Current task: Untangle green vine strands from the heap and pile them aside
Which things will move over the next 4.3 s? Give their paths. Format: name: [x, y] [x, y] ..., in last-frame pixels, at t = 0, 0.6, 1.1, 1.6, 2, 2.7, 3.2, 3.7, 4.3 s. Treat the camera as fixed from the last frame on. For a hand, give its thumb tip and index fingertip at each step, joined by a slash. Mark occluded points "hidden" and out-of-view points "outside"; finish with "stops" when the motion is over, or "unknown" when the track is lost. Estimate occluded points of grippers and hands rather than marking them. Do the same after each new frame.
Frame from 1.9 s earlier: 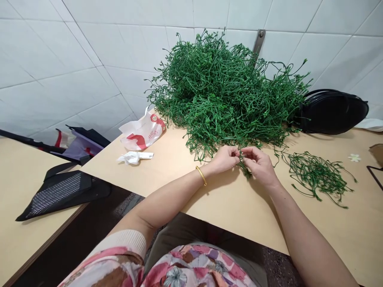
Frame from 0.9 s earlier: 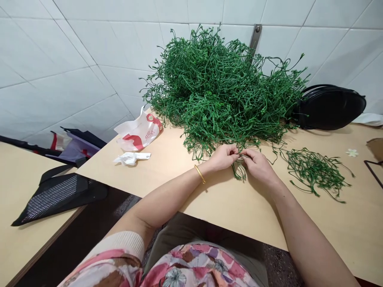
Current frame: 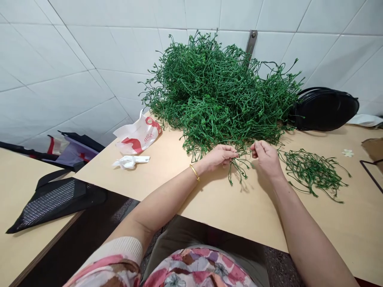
small green vine sprig: [239, 167] [241, 168] [242, 165] [239, 165] [240, 167] [246, 160] [243, 163] [243, 166] [240, 170]
right hand: [255, 141]/[253, 149] [244, 149]/[243, 156] [239, 154]/[236, 154] [241, 154]/[240, 156] [240, 154]/[243, 161] [264, 141]/[267, 151] [240, 157]/[236, 155] [239, 158]/[238, 158] [236, 158]/[235, 161]

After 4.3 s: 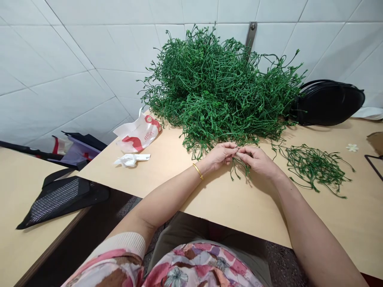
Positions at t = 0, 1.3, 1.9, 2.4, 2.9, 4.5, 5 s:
small green vine sprig: [240, 167] [238, 159] [234, 162] [239, 163] [235, 160] [243, 173] [296, 251]
left hand: [241, 151]/[237, 149] [239, 144]/[230, 147] [239, 144]/[233, 145] [238, 146]/[234, 146] [241, 149]/[234, 152] [215, 154]/[221, 139] [208, 149]/[213, 137]
right hand: [236, 155]/[235, 158] [283, 145]/[297, 142] [234, 155]/[230, 154] [232, 157]/[230, 153] [235, 161]/[232, 165] [245, 168]/[246, 175] [313, 257]/[316, 267]

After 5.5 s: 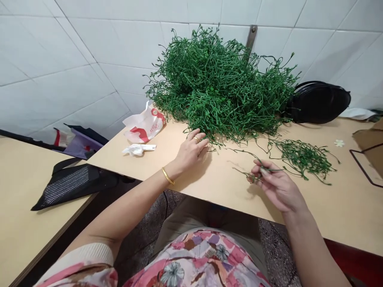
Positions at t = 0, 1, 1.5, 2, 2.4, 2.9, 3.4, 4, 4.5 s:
tangled green vine clump: hidden hidden hidden hidden hidden hidden hidden [236, 147] [223, 154]
left hand: [208, 148]/[210, 144] [202, 114]/[203, 119] [211, 100]/[209, 105] [231, 139]/[235, 126] [225, 138]/[230, 122] [223, 130]/[230, 119] unknown

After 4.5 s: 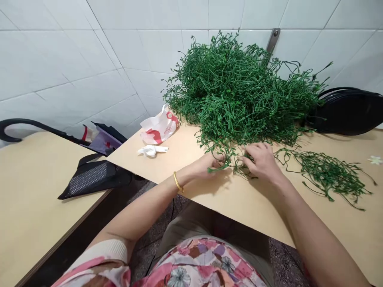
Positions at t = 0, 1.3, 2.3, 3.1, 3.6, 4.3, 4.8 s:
tangled green vine clump: [236, 163] [251, 167] [255, 164] [252, 172] [252, 175] stops
left hand: [226, 172]/[227, 170] [247, 147]/[243, 146] [250, 146]/[252, 148] [249, 151]/[252, 155] [251, 152]/[250, 157] [256, 153]/[252, 155] [254, 151]/[254, 155]
right hand: [243, 157]/[243, 150] [262, 144]/[261, 141] [280, 139]/[277, 134] [256, 151]/[251, 148] [252, 150]/[249, 153] [272, 141]/[269, 148] [253, 148]/[250, 149]

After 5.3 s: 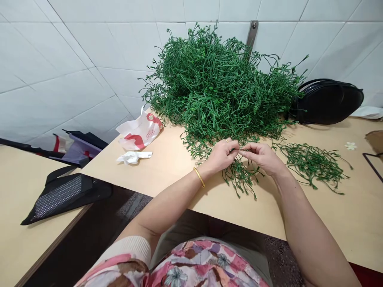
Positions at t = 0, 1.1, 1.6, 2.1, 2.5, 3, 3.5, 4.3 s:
left hand: [237, 151]/[238, 155] [236, 152]/[241, 141] [234, 151]/[236, 151] [240, 150]/[238, 148] [235, 154]/[239, 155] [242, 151]/[241, 154] [242, 155]/[238, 157] [234, 156]/[236, 157]
right hand: [240, 153]/[241, 155] [238, 152]/[235, 150] [243, 146]/[245, 150] [243, 150]/[242, 148] [244, 148]/[241, 153] [242, 151]/[243, 152] [242, 147]/[244, 149] [238, 154]/[233, 154]

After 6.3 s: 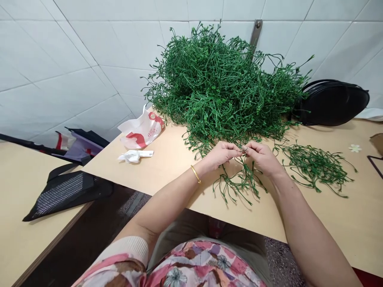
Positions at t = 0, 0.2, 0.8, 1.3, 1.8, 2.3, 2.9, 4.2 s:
tangled green vine clump: [240, 180] [240, 179] [243, 175] [232, 171] [237, 168] [234, 167] [234, 172] [236, 168]
left hand: [245, 154]/[241, 156] [244, 154]/[241, 154] [236, 139]/[238, 146] [232, 142]/[232, 141] [238, 152]/[244, 153] [238, 147]/[236, 150] [241, 153]/[236, 151] [239, 154]/[238, 153]
right hand: [241, 147]/[243, 155] [249, 139]/[251, 148] [313, 139]/[310, 137] [244, 157]/[242, 159] [247, 148]/[247, 153] [255, 142]/[252, 142] [246, 147]/[250, 153] [254, 139]/[252, 145]

